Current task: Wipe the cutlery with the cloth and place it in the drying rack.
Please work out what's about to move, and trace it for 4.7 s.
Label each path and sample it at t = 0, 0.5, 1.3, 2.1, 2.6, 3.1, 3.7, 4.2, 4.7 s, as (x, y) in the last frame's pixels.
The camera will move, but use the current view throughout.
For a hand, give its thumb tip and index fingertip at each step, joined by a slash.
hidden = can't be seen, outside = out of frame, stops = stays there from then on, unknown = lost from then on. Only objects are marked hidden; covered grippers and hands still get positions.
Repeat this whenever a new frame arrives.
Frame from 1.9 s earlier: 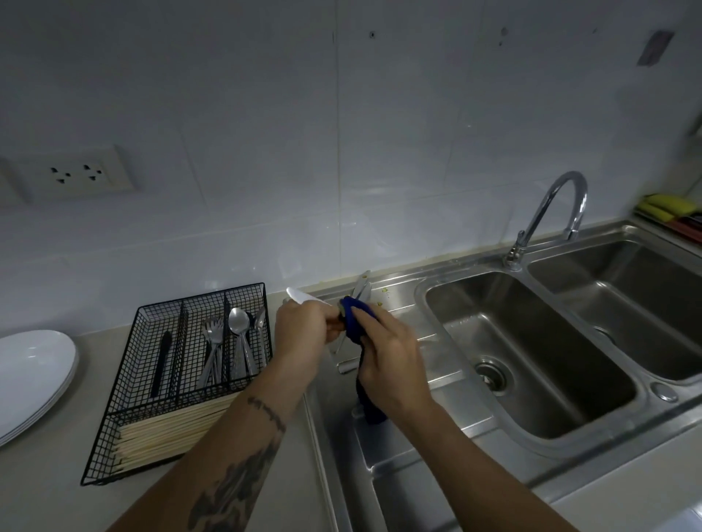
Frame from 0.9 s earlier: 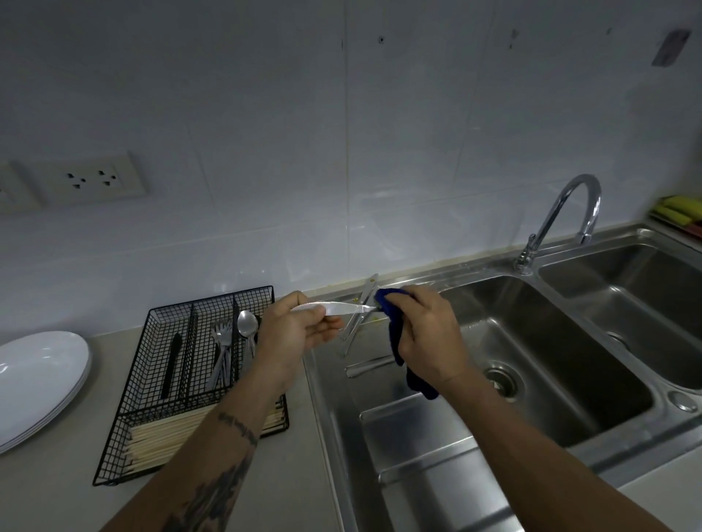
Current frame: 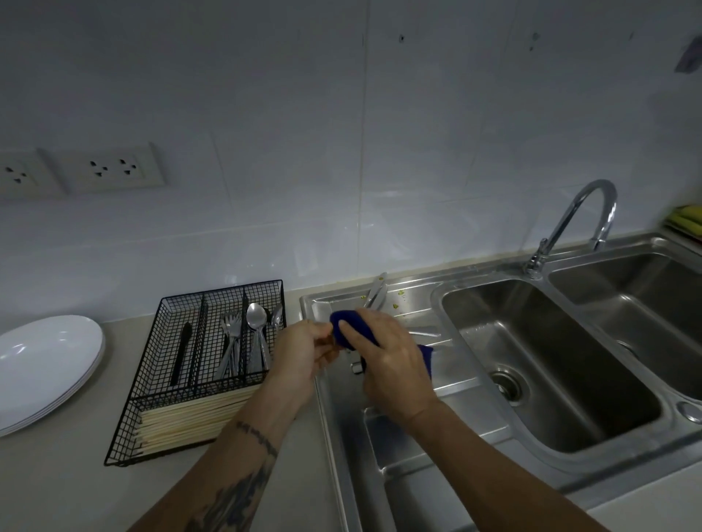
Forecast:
blue cloth: (353, 331) (336, 335) (317, 341) (338, 354) (405, 365) (449, 378) (452, 362) (436, 313) (417, 330)
silver table knife: (332, 338) (301, 328) (145, 323) (195, 344) stops
silver table knife: (360, 367) (360, 367) (360, 367) (360, 367) (360, 367) (360, 367) (375, 379) (380, 358) (367, 350)
left hand: (331, 331)/(336, 330) (273, 330)/(280, 329) (111, 298)/(120, 302) (251, 316)/(259, 309) (387, 359)/(398, 349) (381, 362)/(392, 352) (382, 366)/(382, 358) (396, 335)/(402, 341) (375, 337)/(381, 346)
right hand: (368, 360)/(348, 321) (354, 358)/(332, 318) (326, 316)/(297, 296) (357, 334)/(335, 310) (411, 340)/(399, 330) (460, 369)/(447, 343) (451, 339)/(459, 334) (441, 338)/(431, 298) (435, 364)/(415, 321)

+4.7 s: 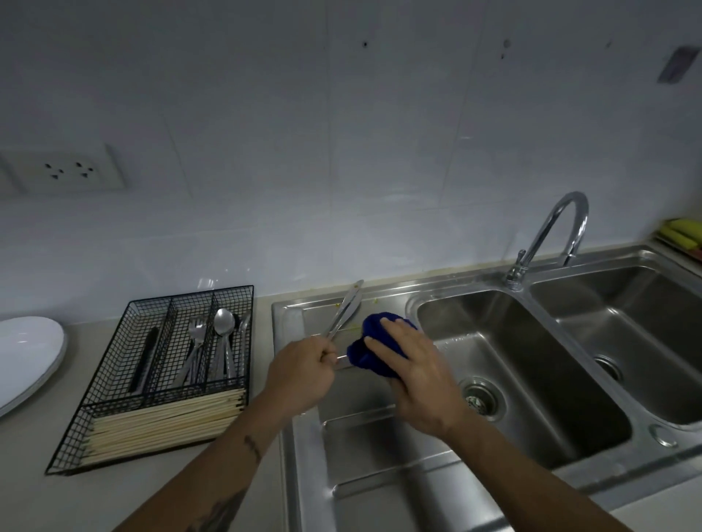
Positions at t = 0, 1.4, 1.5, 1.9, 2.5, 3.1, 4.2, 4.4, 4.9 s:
blue cloth: (375, 343) (362, 364) (367, 368) (371, 352) (371, 352) (376, 353) (379, 365) (374, 352) (369, 346)
silver table knife: (347, 358) (342, 372) (345, 378) (339, 370) (339, 360) (342, 364) (326, 356) (329, 345) (335, 357)
left hand: (330, 349)/(336, 359) (321, 359)/(330, 370) (320, 366)/(328, 380) (324, 358)/(331, 383) (316, 353)/(327, 371) (320, 368)/(331, 380) (331, 348)/(344, 348) (320, 338)/(331, 333) (322, 350)/(326, 343)
right hand: (392, 379)/(372, 334) (375, 392)/(369, 351) (380, 396)/(376, 358) (375, 391)/(360, 352) (378, 406)/(370, 355) (386, 380)/(374, 338) (393, 371)/(384, 330) (385, 354)/(386, 313) (366, 403)/(356, 352)

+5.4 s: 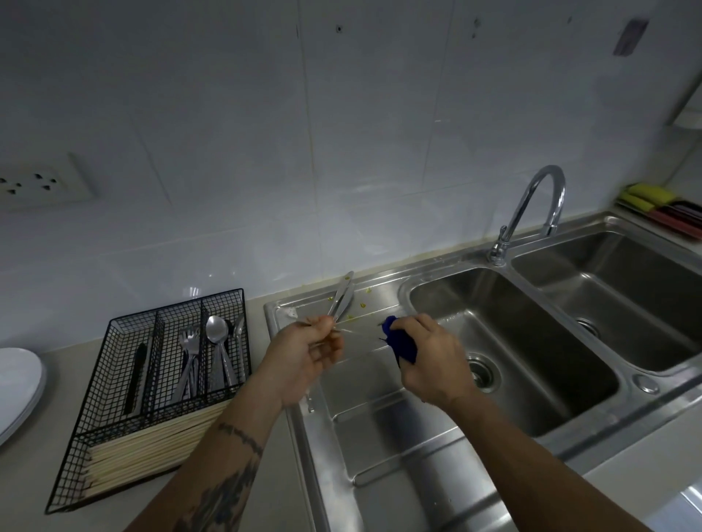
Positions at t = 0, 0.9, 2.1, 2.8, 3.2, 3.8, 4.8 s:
blue cloth: (399, 340) (347, 333) (299, 358) (366, 345) (380, 349) (382, 324) (408, 321)
silver table knife: (343, 331) (315, 339) (133, 388) (134, 380) stops
silver table knife: (342, 306) (342, 306) (342, 306) (342, 306) (330, 329) (336, 320) (353, 329)
left hand: (332, 327)/(334, 325) (313, 331)/(314, 338) (127, 323)/(135, 354) (311, 326)/(316, 328) (320, 345)/(323, 339) (317, 332)/(319, 328) (300, 343)/(303, 355)
right hand: (401, 365)/(393, 329) (351, 390)/(333, 343) (323, 350)/(297, 322) (383, 339)/(365, 306) (397, 340)/(377, 312) (397, 338)/(381, 297) (412, 343)/(405, 300)

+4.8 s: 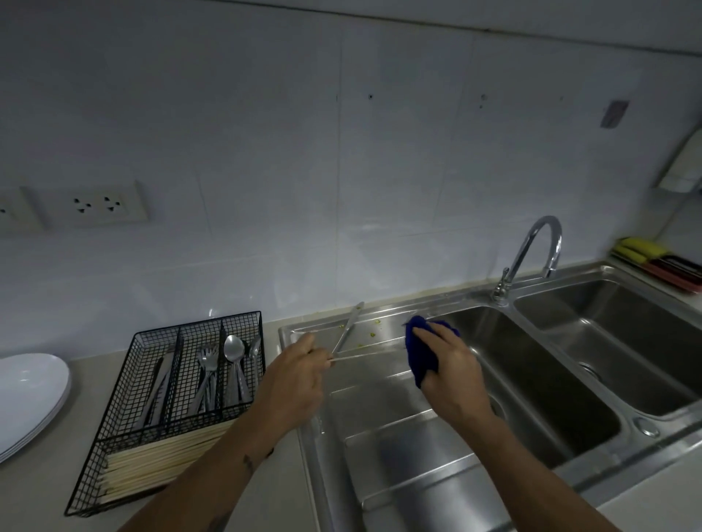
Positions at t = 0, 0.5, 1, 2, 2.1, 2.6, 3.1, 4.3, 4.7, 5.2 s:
blue cloth: (420, 347) (392, 341) (390, 359) (394, 374) (396, 356) (392, 382) (379, 375) (340, 381) (339, 373) (331, 383)
silver table knife: (367, 352) (351, 360) (358, 364) (341, 339) (340, 341) (349, 344) (347, 346) (327, 357) (251, 341) (108, 342)
left hand: (320, 362)/(322, 373) (315, 360)/(325, 381) (325, 370)/(339, 374) (321, 334)/(323, 331) (323, 336)/(326, 330) (341, 341)/(341, 331) (324, 333)/(326, 334) (309, 345)/(314, 345) (196, 350)/(205, 351) (97, 291)/(103, 305)
right hand: (423, 368)/(418, 327) (398, 378)/(385, 336) (397, 376)/(389, 338) (397, 394)/(399, 344) (398, 384)/(396, 337) (414, 373)/(388, 342) (392, 374)/(391, 336) (353, 381)/(342, 348) (354, 376)/(337, 337) (349, 374)/(328, 346)

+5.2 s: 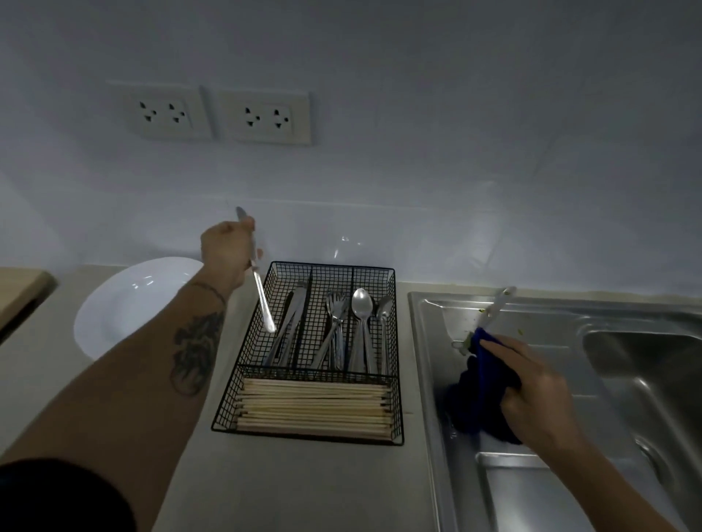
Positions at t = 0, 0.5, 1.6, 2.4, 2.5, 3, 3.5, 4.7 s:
blue cloth: (480, 389) (522, 368) (595, 373) (571, 398) (592, 385) (578, 395) (590, 406) (551, 420)
silver table knife: (256, 272) (309, 291) hidden hidden hidden hidden hidden hidden
silver table knife: (487, 316) (487, 316) (497, 327) (532, 355) (532, 359) (544, 376) (539, 376) (542, 389)
left hand: (252, 217)/(256, 233) (311, 298)/(311, 289) (477, 335)/(477, 334) (487, 351)/(494, 364) (484, 356)/(491, 368) (517, 373)/(515, 386) (495, 359)/(497, 373) (510, 376)/(513, 392)
right hand: (508, 387)/(485, 342) (548, 378)/(531, 328) (621, 384)/(591, 339) (585, 413)/(589, 361) (597, 420)/(601, 365) (569, 425)/(568, 368) (575, 415)/(598, 374) (595, 431)/(593, 375)

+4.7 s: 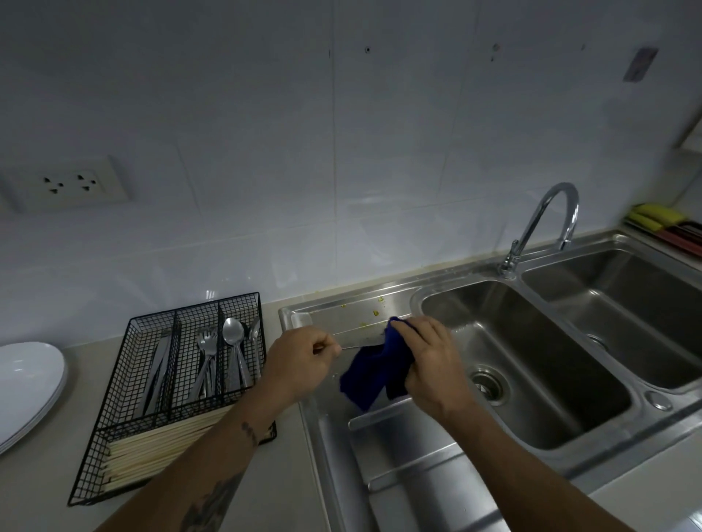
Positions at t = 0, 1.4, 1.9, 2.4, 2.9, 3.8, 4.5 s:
blue cloth: (377, 367) (371, 343) (380, 357) (397, 349) (367, 367) (332, 358) (291, 366)
silver table knife: (362, 346) (346, 323) (357, 330) (356, 327) (346, 329) (255, 335) (142, 360)
left hand: (338, 344)/(339, 356) (341, 325)/(342, 322) (343, 329)/(343, 320) (345, 321)/(344, 311) (327, 322)/(328, 318) (225, 323)/(233, 323) (139, 310)/(145, 339)
right hand: (405, 363)/(396, 324) (375, 380)/(369, 328) (404, 358)/(391, 312) (415, 357)/(403, 320) (383, 389)/(376, 326) (350, 369)/(330, 325) (308, 359)/(288, 332)

